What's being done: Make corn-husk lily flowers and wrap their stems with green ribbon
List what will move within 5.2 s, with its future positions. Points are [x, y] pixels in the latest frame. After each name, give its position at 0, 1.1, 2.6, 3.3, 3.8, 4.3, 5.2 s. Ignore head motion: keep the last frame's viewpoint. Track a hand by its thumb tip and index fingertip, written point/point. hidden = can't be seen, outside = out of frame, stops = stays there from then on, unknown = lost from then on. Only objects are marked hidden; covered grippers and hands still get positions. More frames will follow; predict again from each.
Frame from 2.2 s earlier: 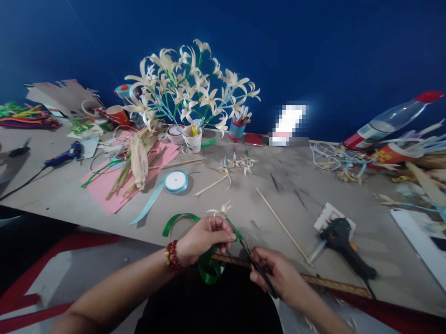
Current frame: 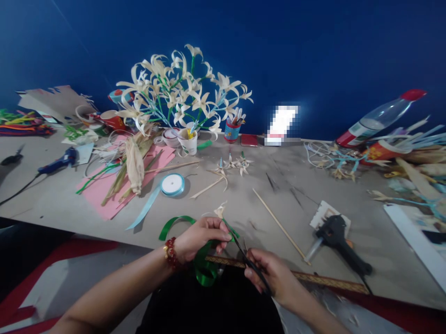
black-handled scissors: [249, 263] [258, 239] hidden [271, 236] stops
green satin ribbon: [201, 255] [184, 248] [190, 226] [171, 213] stops
corn-husk lily with green stem: [222, 217] [241, 205] stops
left hand: [233, 236]/[227, 237] [217, 223]/[212, 224] [203, 197]/[213, 200] [215, 202]/[220, 179] [279, 168]/[279, 186] [142, 196]/[149, 194] [236, 241]/[238, 235]
right hand: [239, 269]/[256, 273] [254, 247]/[269, 253] [237, 215]/[229, 202] [330, 212]/[317, 207] [398, 199]/[383, 186] [255, 243]/[250, 233] [251, 243]/[245, 239]

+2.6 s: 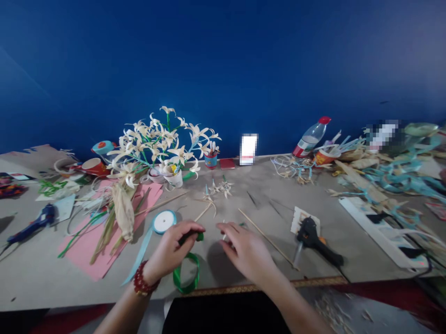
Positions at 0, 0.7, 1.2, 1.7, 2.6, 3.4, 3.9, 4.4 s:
green satin ribbon: [187, 267] [171, 260] stops
left hand: [196, 233]/[205, 233] [207, 234]/[207, 212] [241, 208]/[246, 219] [140, 246]/[146, 242] [234, 266]/[235, 259] [171, 240]/[170, 246] unknown
right hand: [228, 242]/[220, 231] [284, 230]/[276, 227] [321, 210]/[313, 201] [250, 264]/[244, 255] [247, 264]/[242, 262] [186, 312]/[177, 291] [191, 279]/[192, 280] [199, 262]/[192, 250]

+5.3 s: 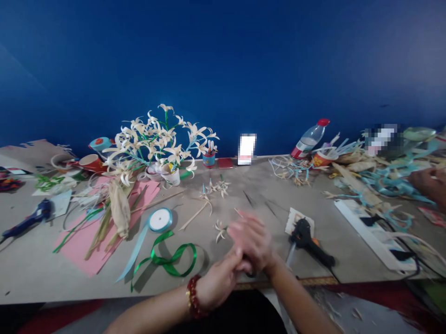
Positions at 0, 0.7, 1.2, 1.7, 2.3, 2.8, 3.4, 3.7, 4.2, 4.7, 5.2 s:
corn-husk lily with green stem: [222, 231] [222, 231] [223, 228] [230, 216] [227, 216] [233, 215] [228, 218] [228, 220] [224, 206] [227, 203] [228, 202]
left hand: [238, 245]/[254, 236] [223, 241]/[231, 225] [180, 229]/[185, 229] [217, 233]/[218, 225] [222, 223]/[221, 218] [226, 230]/[224, 231] [225, 231]/[227, 236] [225, 232]/[227, 230] [212, 213]/[213, 215] [219, 208]/[220, 208] [237, 216]/[246, 204]
right hand: [237, 254]/[226, 229] [187, 294]/[178, 269] [234, 229]/[229, 228] [225, 220]/[227, 221] [227, 223]/[228, 222] [230, 221]/[231, 221] [228, 226]/[227, 225] [231, 227]/[229, 225] [274, 191]/[274, 186] unknown

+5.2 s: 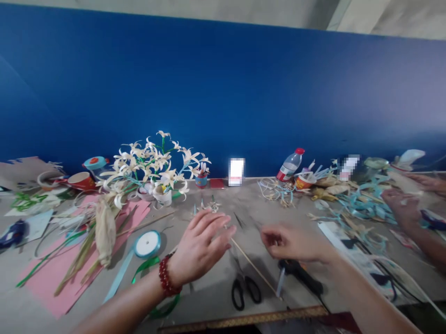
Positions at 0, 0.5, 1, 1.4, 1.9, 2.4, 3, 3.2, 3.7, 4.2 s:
black-handled scissors: [242, 281] [242, 281] [242, 281] [242, 281] [236, 293] [247, 247] [257, 286] stops
corn-husk lily with green stem: [218, 225] [218, 224] [218, 224] [218, 224] [218, 224] [218, 224] [218, 224] [226, 226] [229, 223] [220, 234]
thin metal wire: [254, 229] [224, 249] [217, 256] [213, 255] hidden hidden hidden hidden [201, 274] [210, 260]
left hand: [225, 242]/[234, 229] [202, 249]/[206, 251] [180, 256]/[184, 253] [192, 262]/[197, 267] [184, 288]/[185, 298] [191, 256]/[193, 259] [129, 271]/[128, 267] [165, 271]/[166, 272] [208, 252]/[206, 256] [219, 246]/[215, 251]
right hand: [274, 250]/[272, 251] [243, 248]/[242, 254] [242, 253]/[239, 258] [228, 253]/[225, 257] [222, 277]/[218, 279] [233, 260]/[233, 266] [221, 249]/[220, 252] [226, 226]/[228, 226] [230, 224]/[229, 232] [221, 240]/[222, 244]

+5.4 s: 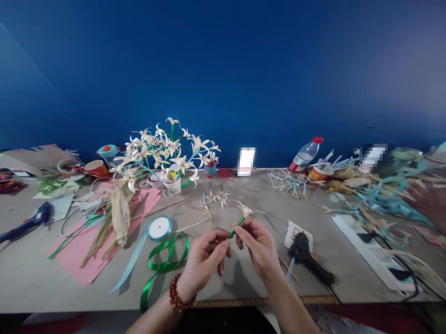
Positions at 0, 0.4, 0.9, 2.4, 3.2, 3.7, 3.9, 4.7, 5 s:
corn-husk lily with green stem: [242, 216] [241, 220] [243, 221] [235, 214] [228, 219] [222, 219] [218, 222] [117, 243] [109, 248]
thin metal wire: hidden hidden hidden [220, 252] [216, 267] [211, 269] [207, 267] [125, 299] [122, 301]
left hand: [229, 240]/[231, 240] [228, 241]/[229, 247] [228, 243]/[229, 247] [221, 235]/[221, 239] [223, 235]/[227, 240] [219, 236]/[222, 245] [217, 235]/[220, 244] [129, 262]/[133, 262] [126, 265]/[130, 266]
right hand: [236, 227]/[236, 229] [235, 232]/[234, 232] [232, 235]/[231, 236] [224, 231]/[223, 228] [221, 231]/[225, 232] [218, 231]/[222, 232] [215, 232]/[219, 232] [185, 245]/[180, 239] [185, 247]/[178, 240]

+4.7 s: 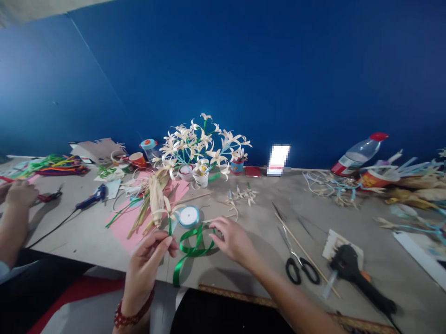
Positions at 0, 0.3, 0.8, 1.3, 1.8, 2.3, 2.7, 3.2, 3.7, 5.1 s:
corn-husk lily with green stem: [170, 217] [167, 221] [219, 220] [225, 216] [229, 199] [243, 200] [246, 200] [244, 200] [243, 200] [239, 197]
corn-husk lily with green stem: hidden hidden hidden [251, 186] [267, 184] [260, 210] [259, 214] [263, 214] [261, 212] [262, 204]
thin metal wire: [167, 269] [164, 270] [204, 268] [209, 263] [216, 249] [234, 254] [238, 254] [236, 255] [235, 256] [233, 252]
left hand: [169, 238]/[172, 239] [167, 241]/[169, 242] [213, 238]/[214, 248] [220, 234]/[220, 245] [229, 215]/[230, 224] [246, 219]/[245, 226] [248, 218]/[246, 226] [246, 219]/[244, 227] [245, 220]/[245, 229] [239, 215]/[240, 222]
right hand: [214, 234]/[209, 228] [212, 237]/[206, 230] [262, 195]/[260, 194] [246, 189]/[244, 183] [260, 186]/[258, 189] [249, 217]/[249, 218] [248, 220]/[250, 225] [253, 218]/[255, 221] [252, 217]/[254, 221] [254, 211]/[255, 216]

